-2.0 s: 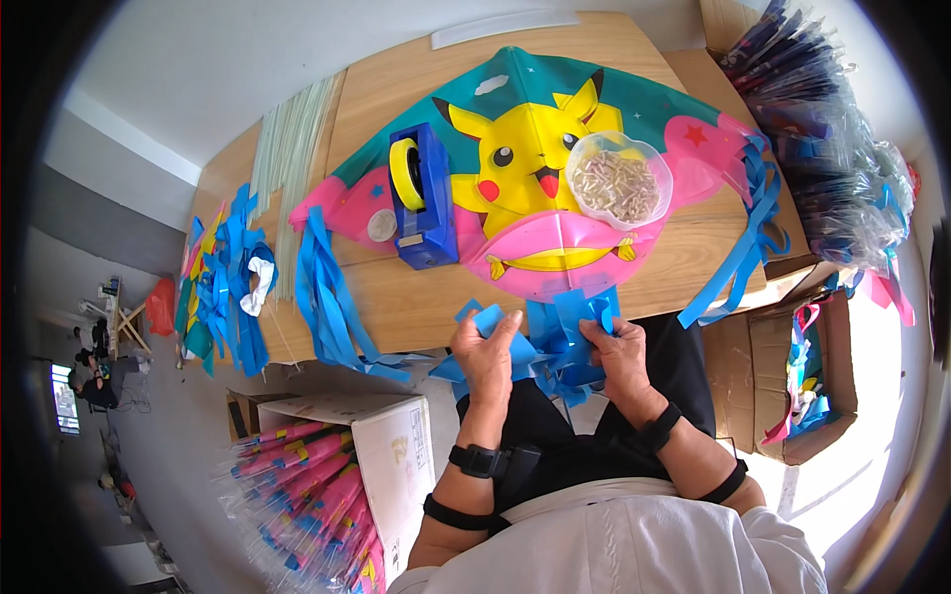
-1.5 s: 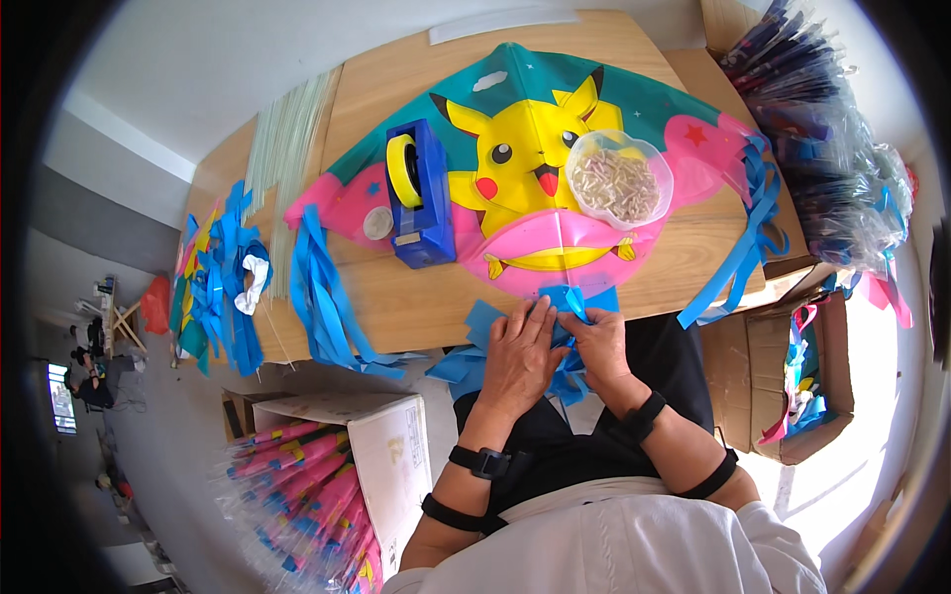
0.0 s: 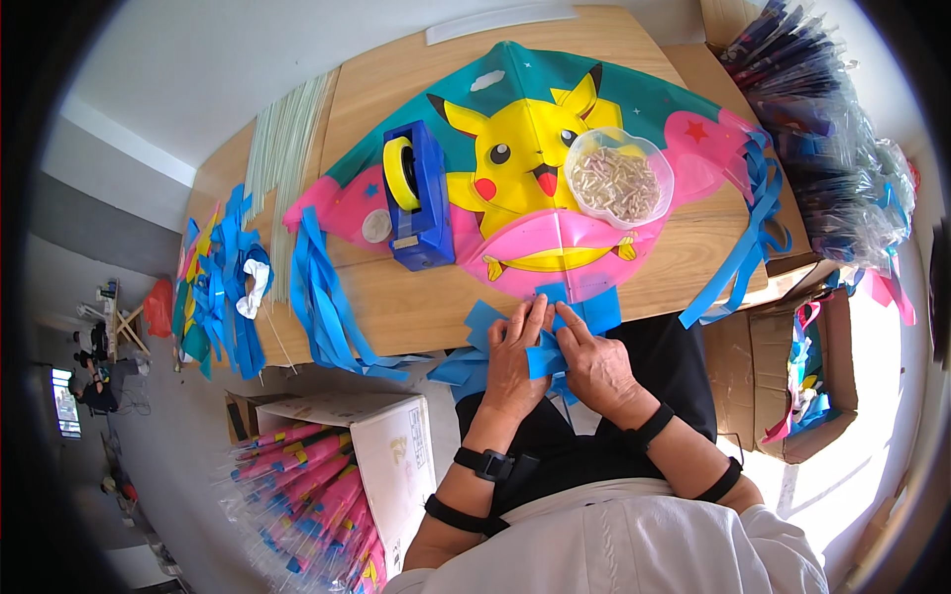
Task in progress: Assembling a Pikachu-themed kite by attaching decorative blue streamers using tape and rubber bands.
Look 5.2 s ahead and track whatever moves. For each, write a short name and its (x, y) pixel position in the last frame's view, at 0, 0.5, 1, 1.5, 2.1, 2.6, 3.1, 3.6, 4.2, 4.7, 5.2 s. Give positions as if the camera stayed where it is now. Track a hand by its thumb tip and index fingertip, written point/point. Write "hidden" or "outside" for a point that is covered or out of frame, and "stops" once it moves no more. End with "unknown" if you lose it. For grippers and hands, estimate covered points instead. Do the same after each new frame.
bunch of blue streamers: (553, 350) (547, 342) (541, 338) (539, 338) (533, 338) (540, 339) (539, 339) (541, 338) (563, 327) (574, 327) (581, 328)
piece of clear tape: hidden hidden (404, 235) (405, 250) (434, 283) (537, 286) (547, 280) (546, 282) hidden hidden hidden
right hand: (571, 355)/(567, 340) (575, 357)/(561, 318) (568, 358)/(560, 320) (566, 358)/(560, 320) (565, 358)/(558, 320) (564, 358)/(557, 322) (563, 347)/(560, 330) (559, 345)/(559, 331) (574, 333)/(589, 307) (568, 330)/(574, 310) (607, 298)/(601, 301)

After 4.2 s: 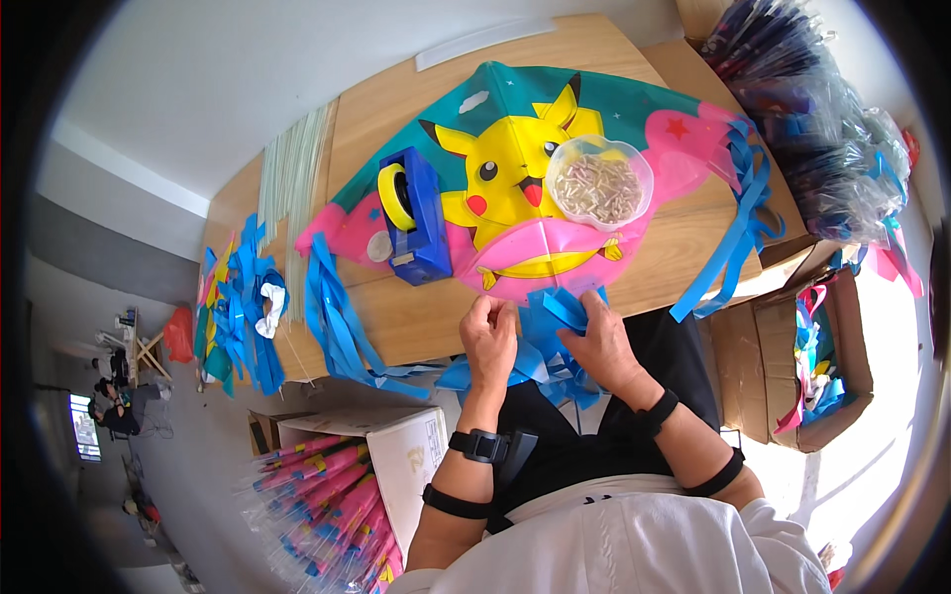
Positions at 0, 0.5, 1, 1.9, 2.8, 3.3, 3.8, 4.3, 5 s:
bunch of blue streamers: (557, 330) (565, 329) (573, 329) (567, 325) (575, 337) (592, 331) (688, 360) (585, 340) (594, 328)
left hand: (519, 302)/(515, 312) (558, 309)/(554, 325) (550, 309)/(548, 320) (373, 274)/(370, 253) (513, 325)/(500, 329) (556, 348)/(558, 333) (556, 355)/(557, 344) (546, 336)/(545, 325) (589, 351)/(583, 315)
right hand: (567, 334)/(581, 309) (558, 331)/(565, 312) (596, 299)/(591, 303) (575, 317)/(581, 322) (587, 327)/(581, 326) (605, 308)/(601, 309) (740, 290)/(743, 278) (594, 327)/(590, 327) (596, 325)/(602, 327)

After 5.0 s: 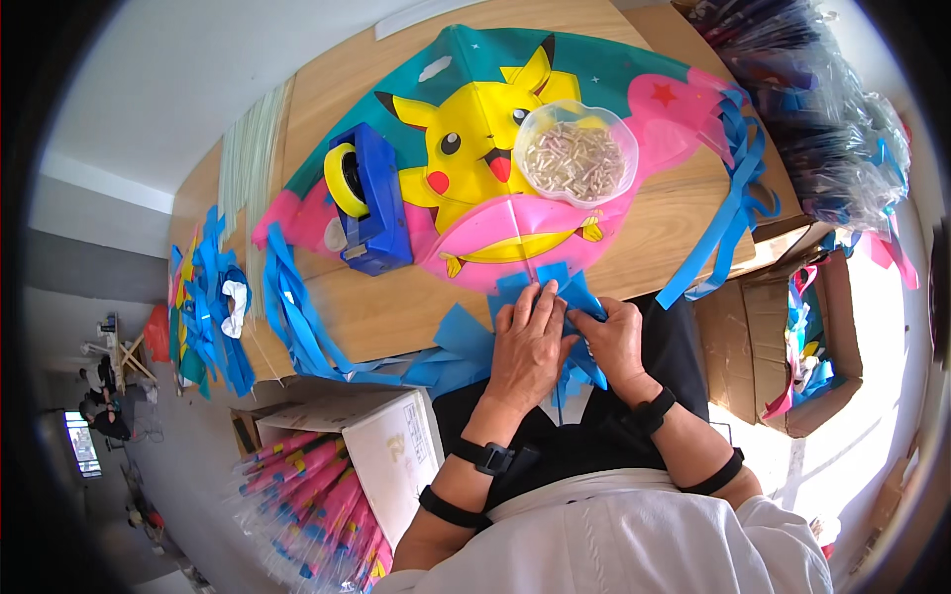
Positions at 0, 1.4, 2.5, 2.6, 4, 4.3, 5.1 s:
bunch of blue streamers: (572, 315) (556, 311) (534, 318) (534, 319) (543, 323) stops
piece of clear tape: hidden hidden (359, 253) (359, 256) (543, 269) (546, 269) (553, 265)
left hand: (567, 339)/(560, 301) (560, 338)/(554, 315) (343, 243)/(336, 246) (343, 247)/(336, 250) (530, 268)/(541, 267) (534, 267)/(543, 266) (532, 288)/(539, 257)
right hand: (575, 312)/(581, 313) (580, 335)/(566, 291) (576, 338)/(558, 297) (576, 338)/(559, 297) (569, 338)/(555, 298) (571, 339)/(552, 299) (567, 333)/(555, 298)

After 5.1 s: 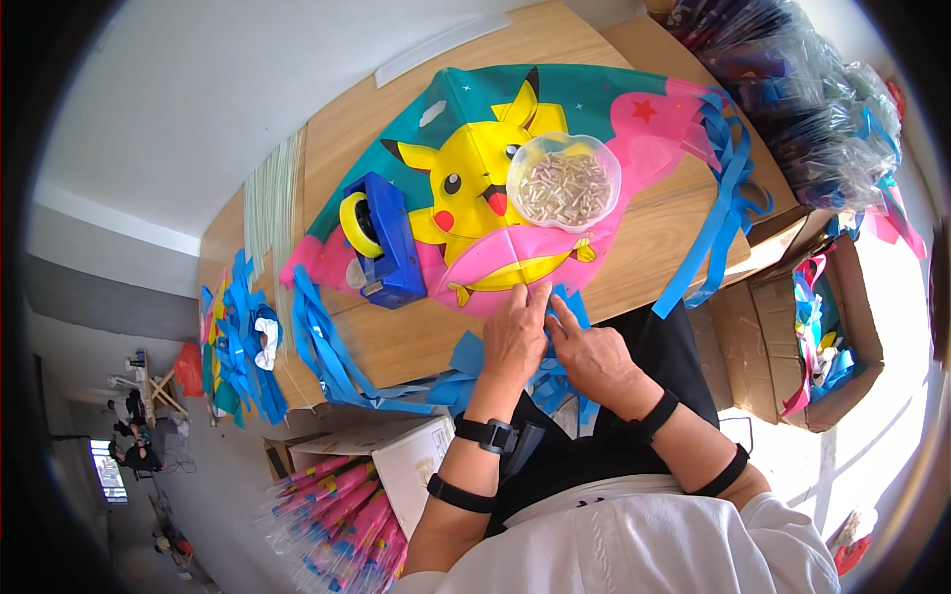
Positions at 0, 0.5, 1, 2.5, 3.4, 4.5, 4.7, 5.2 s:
bunch of blue streamers: (550, 345) (543, 334) (567, 339) (524, 352) (540, 344) stops
left hand: (534, 311)/(538, 282) (514, 279)/(513, 264) (539, 346)/(538, 337) (501, 347)/(488, 367) (541, 368)/(524, 326) (538, 365)/(521, 321) stops
right hand: (570, 349)/(556, 319) (571, 353)/(555, 324) (587, 298)/(573, 324) (545, 341)/(546, 353) (540, 331)/(546, 345) (535, 331)/(544, 348) (535, 338)/(543, 343) (550, 352)/(531, 317)

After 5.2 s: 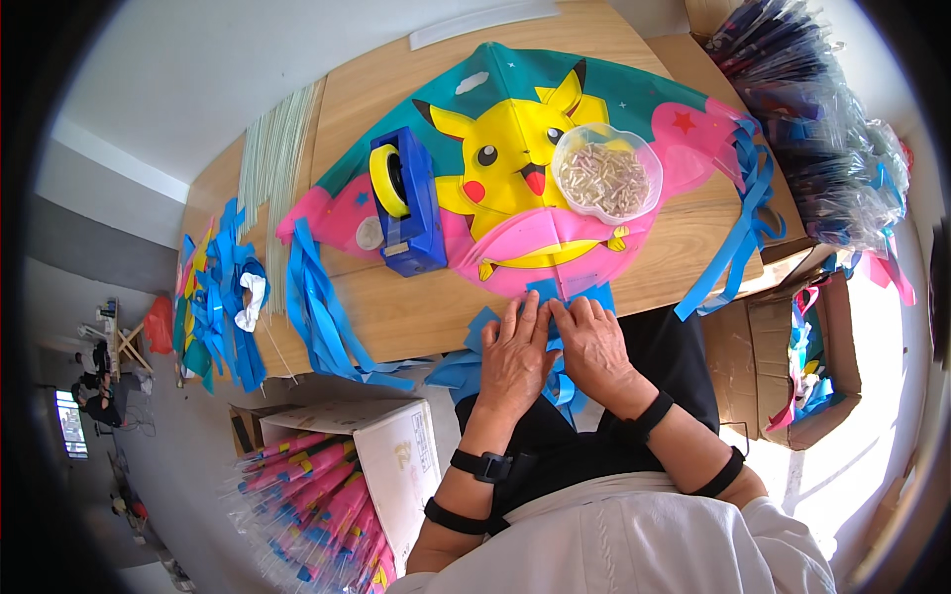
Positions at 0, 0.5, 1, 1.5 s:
left hand: (550, 351)/(547, 306) (455, 298)/(450, 276) (394, 235)/(389, 237) (383, 250)/(375, 258)

